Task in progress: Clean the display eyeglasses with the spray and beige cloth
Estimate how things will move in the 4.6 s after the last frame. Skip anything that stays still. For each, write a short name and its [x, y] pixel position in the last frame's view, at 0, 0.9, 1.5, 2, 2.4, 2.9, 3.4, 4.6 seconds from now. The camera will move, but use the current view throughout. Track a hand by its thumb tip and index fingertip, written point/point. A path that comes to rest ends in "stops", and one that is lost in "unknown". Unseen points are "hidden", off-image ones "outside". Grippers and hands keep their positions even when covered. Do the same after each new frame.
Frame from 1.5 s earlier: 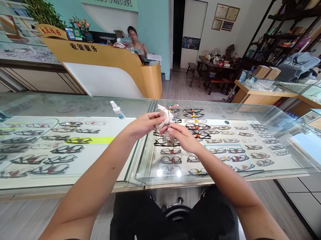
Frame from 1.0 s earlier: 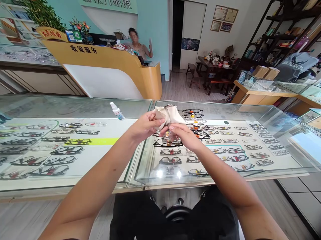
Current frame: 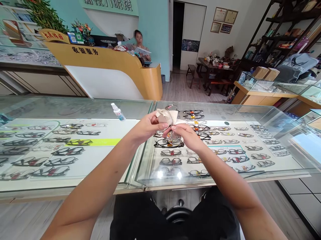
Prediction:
clear-framed eyeglasses: [171, 125] [169, 125] [169, 126] [168, 126] [169, 125] [180, 93] [194, 75] [186, 79]
beige cleaning cloth: [167, 117] [165, 119] [164, 121] [164, 120] [167, 120] [174, 81] [174, 93] [178, 92]
right hand: [170, 126]/[165, 137] [170, 126]/[165, 137] [168, 128]/[164, 140] [168, 129]/[164, 141] [168, 128]/[163, 140] [179, 88]/[169, 107] [199, 68]/[182, 79] [184, 79]/[173, 80]

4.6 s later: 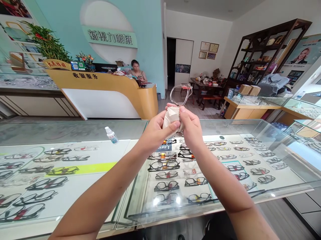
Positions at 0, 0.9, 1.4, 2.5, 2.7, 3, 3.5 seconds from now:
left hand: [183, 122]/[180, 117] [183, 121]/[179, 122] [178, 118]/[178, 123] [183, 125]/[180, 118] [180, 119]/[177, 116] [171, 113]/[175, 119] [180, 119]/[177, 117]

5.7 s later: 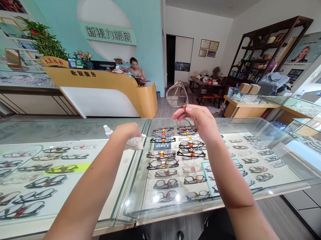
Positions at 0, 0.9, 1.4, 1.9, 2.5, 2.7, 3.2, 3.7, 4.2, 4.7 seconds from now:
clear-framed eyeglasses: [182, 107] [178, 123] [172, 107] [163, 95] [168, 92] [169, 92] [167, 92] stops
left hand: [147, 139]/[137, 134] [172, 129]/[167, 98] [168, 120]/[148, 91] [160, 108]/[133, 86] [157, 104]/[142, 86] [156, 103]/[143, 88] [154, 102]/[142, 87] [153, 101]/[141, 86] [153, 103]/[138, 84] [154, 103]/[139, 84]
right hand: [185, 109]/[176, 118] [180, 121]/[177, 137] [193, 104]/[188, 99] [177, 109]/[191, 89] [182, 105]/[195, 91] [183, 105]/[195, 90] [185, 104]/[192, 91] [183, 105]/[191, 92] stops

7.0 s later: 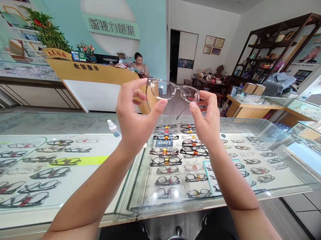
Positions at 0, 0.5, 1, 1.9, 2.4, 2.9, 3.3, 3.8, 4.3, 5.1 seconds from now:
right hand: [191, 104]/[197, 94] [190, 105]/[197, 94] [190, 104]/[199, 93] [191, 104]/[205, 89] [191, 103]/[200, 93] [190, 105]/[198, 93] [190, 105]/[198, 94] [190, 103]/[200, 93] [190, 103]/[203, 91] [190, 103]/[199, 93]

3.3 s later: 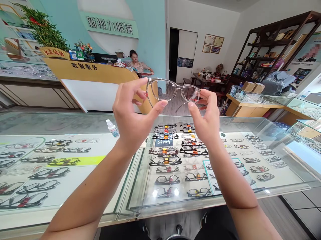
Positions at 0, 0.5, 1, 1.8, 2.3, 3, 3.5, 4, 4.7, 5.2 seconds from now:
clear-framed eyeglasses: [178, 90] [176, 90] [178, 89] [176, 90] [177, 90] [169, 91] [174, 96] [176, 98] [176, 100] [177, 103]
left hand: [169, 105]/[151, 82] [166, 100]/[151, 85] [165, 100]/[153, 86] [167, 102]/[151, 85] [167, 105]/[150, 83] [164, 109]/[141, 84] [170, 107]/[146, 86] [173, 111]/[149, 89] [174, 113]/[151, 91] [173, 114]/[155, 93]
right hand: [189, 104]/[197, 93] [189, 102]/[199, 92] [190, 102]/[202, 89] [189, 102]/[198, 91] [189, 103]/[199, 88] [186, 107]/[196, 87] [200, 96]/[195, 92] [201, 98]/[203, 94] [202, 100]/[202, 96] [203, 105]/[200, 99]

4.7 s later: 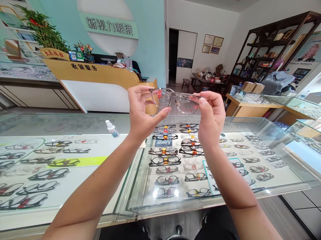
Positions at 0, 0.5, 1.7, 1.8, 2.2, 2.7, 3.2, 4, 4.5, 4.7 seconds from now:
clear-framed eyeglasses: [175, 100] [177, 104] [178, 117] [178, 117] [177, 115] [175, 113] [174, 109] [176, 104] [170, 106] [167, 121]
left hand: [173, 113]/[150, 92] [172, 114]/[154, 94] [176, 122]/[167, 103] [176, 122]/[167, 103] [176, 123]/[165, 99] [177, 119]/[162, 97] [172, 117]/[159, 95] [179, 108]/[169, 123] [173, 110]/[168, 112] [167, 123]/[162, 123]
right hand: [201, 100]/[200, 96] [202, 106]/[198, 99] [186, 116]/[184, 119] [185, 116]/[184, 119] [184, 116]/[184, 120] [180, 116]/[181, 120] [178, 113]/[177, 116] [180, 109]/[179, 111] [171, 119]/[171, 122] [181, 114]/[194, 125]

